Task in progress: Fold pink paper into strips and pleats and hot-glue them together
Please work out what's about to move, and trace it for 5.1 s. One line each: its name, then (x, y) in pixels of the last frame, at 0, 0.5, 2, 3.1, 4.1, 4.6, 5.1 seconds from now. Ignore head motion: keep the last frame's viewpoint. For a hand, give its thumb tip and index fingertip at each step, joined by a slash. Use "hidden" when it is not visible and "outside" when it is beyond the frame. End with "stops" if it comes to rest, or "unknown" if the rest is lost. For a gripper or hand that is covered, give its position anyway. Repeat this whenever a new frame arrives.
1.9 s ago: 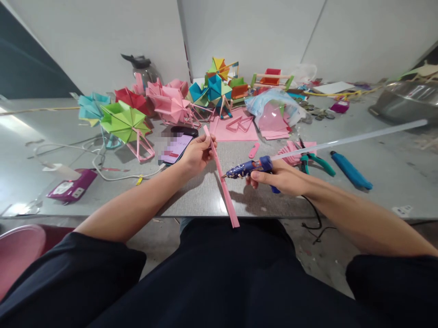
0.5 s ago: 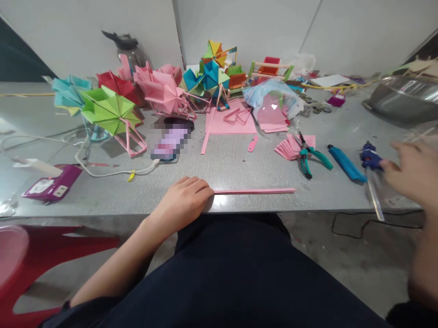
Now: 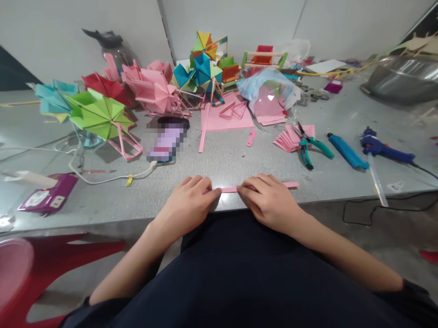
left hand: (212, 195)/(220, 193) (240, 216)/(233, 186) (220, 188)/(222, 188) (197, 169)/(202, 172) (217, 184)/(213, 190) (208, 178)/(212, 185) (211, 178)/(211, 183)
right hand: (242, 195)/(235, 193) (236, 199)/(238, 191) (248, 184)/(244, 189) (247, 184)/(245, 189) (245, 188)/(244, 190) stops

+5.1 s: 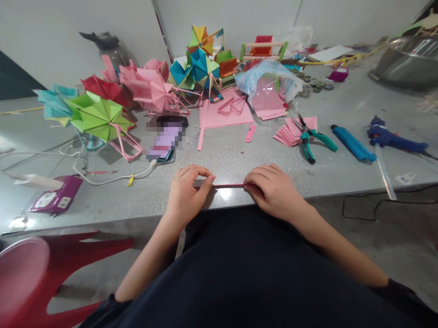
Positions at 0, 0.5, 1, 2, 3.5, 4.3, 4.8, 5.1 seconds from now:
blue hot glue gun: (391, 138) (391, 138) (391, 138) (391, 138) (391, 138) (353, 170) (284, 186) (284, 184)
left hand: (210, 175)/(210, 180) (209, 176)/(211, 179) (205, 174)/(212, 179) (219, 185)/(221, 188) stops
right hand: (244, 185)/(245, 189) (244, 185)/(245, 189) (245, 184)/(246, 189) (246, 184)/(246, 188) (390, 146)/(398, 132) (339, 176)/(331, 181) (275, 193)/(279, 187) (276, 189)/(280, 185)

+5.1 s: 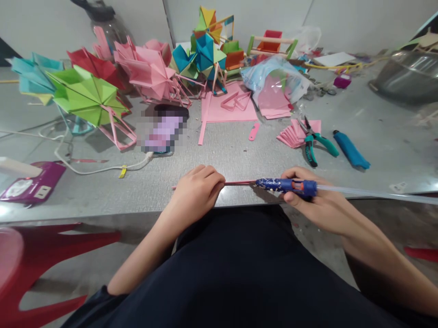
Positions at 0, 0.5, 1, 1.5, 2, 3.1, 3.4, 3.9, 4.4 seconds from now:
blue hot glue gun: (291, 187) (279, 186) (278, 185) (285, 185) (295, 185) (305, 186) (312, 185) (314, 184) (320, 185)
right hand: (281, 191)/(282, 186) (267, 189)/(273, 187) (265, 187)/(276, 191) (270, 187)/(283, 193) (280, 187)/(293, 195) (291, 188)/(298, 197) (297, 186)/(307, 197) (298, 185)/(302, 192) (306, 187)/(307, 194)

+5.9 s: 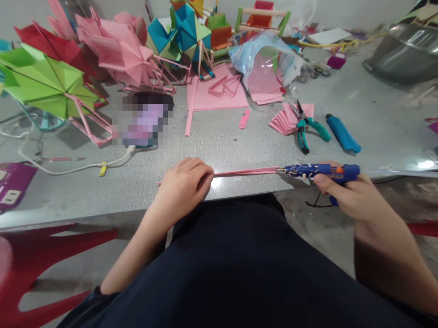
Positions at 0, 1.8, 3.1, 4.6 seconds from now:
blue hot glue gun: (327, 172) (401, 141) stops
left hand: (211, 175)/(212, 180) (201, 174)/(204, 180) (201, 176)/(204, 182) (238, 174)/(240, 171)
right hand: (310, 175)/(314, 179) (393, 135)/(395, 123) (271, 169)/(271, 174) (271, 166)/(258, 170)

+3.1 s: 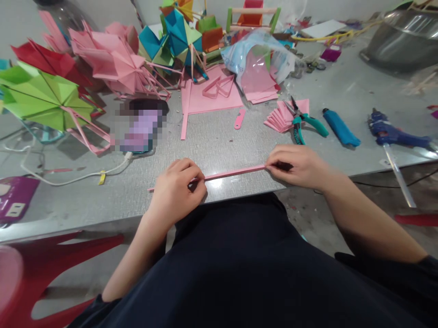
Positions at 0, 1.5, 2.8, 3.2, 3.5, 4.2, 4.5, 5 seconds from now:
long folded pink paper strip: (214, 177) (214, 174) (206, 166) (202, 158) (203, 157) (203, 160) (201, 163) (201, 164)
left hand: (199, 179)/(201, 185) (235, 176)/(238, 172) (256, 202)/(243, 161) (240, 164)/(236, 155) (229, 151)/(234, 153) (237, 148)/(233, 152) stops
right hand: (268, 168)/(269, 173) (268, 166)/(255, 169) (267, 155)/(252, 158) (261, 148)/(250, 155) (259, 149)/(250, 153) (276, 154)/(258, 149) (286, 157)/(274, 157) (253, 143)/(249, 148)

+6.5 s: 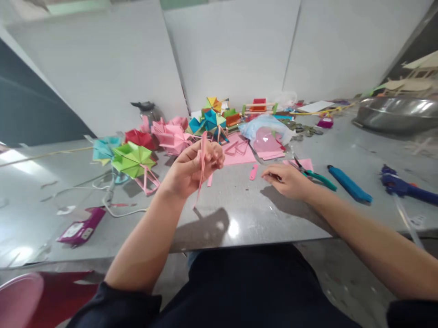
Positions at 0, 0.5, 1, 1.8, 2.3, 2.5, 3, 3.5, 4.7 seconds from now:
long folded pink paper strip: (203, 170) (210, 181) (226, 196) (242, 190) (229, 187) (228, 192) (217, 220) (218, 225) (192, 196)
left hand: (213, 143)/(214, 159) (207, 140)/(218, 147) (210, 145)/(211, 153) (241, 170)/(244, 182) (206, 178)/(212, 174) (203, 193)/(209, 195) (197, 233)/(201, 227) (221, 246)/(210, 229) (169, 218)/(169, 220)
right hand: (264, 177)/(262, 182) (239, 196)/(239, 199) (224, 214)/(233, 220) (234, 206)/(244, 216) (253, 198)/(259, 206) (251, 192)/(249, 196) (233, 225)/(229, 226) (215, 232)/(216, 230) (286, 216)/(277, 206)

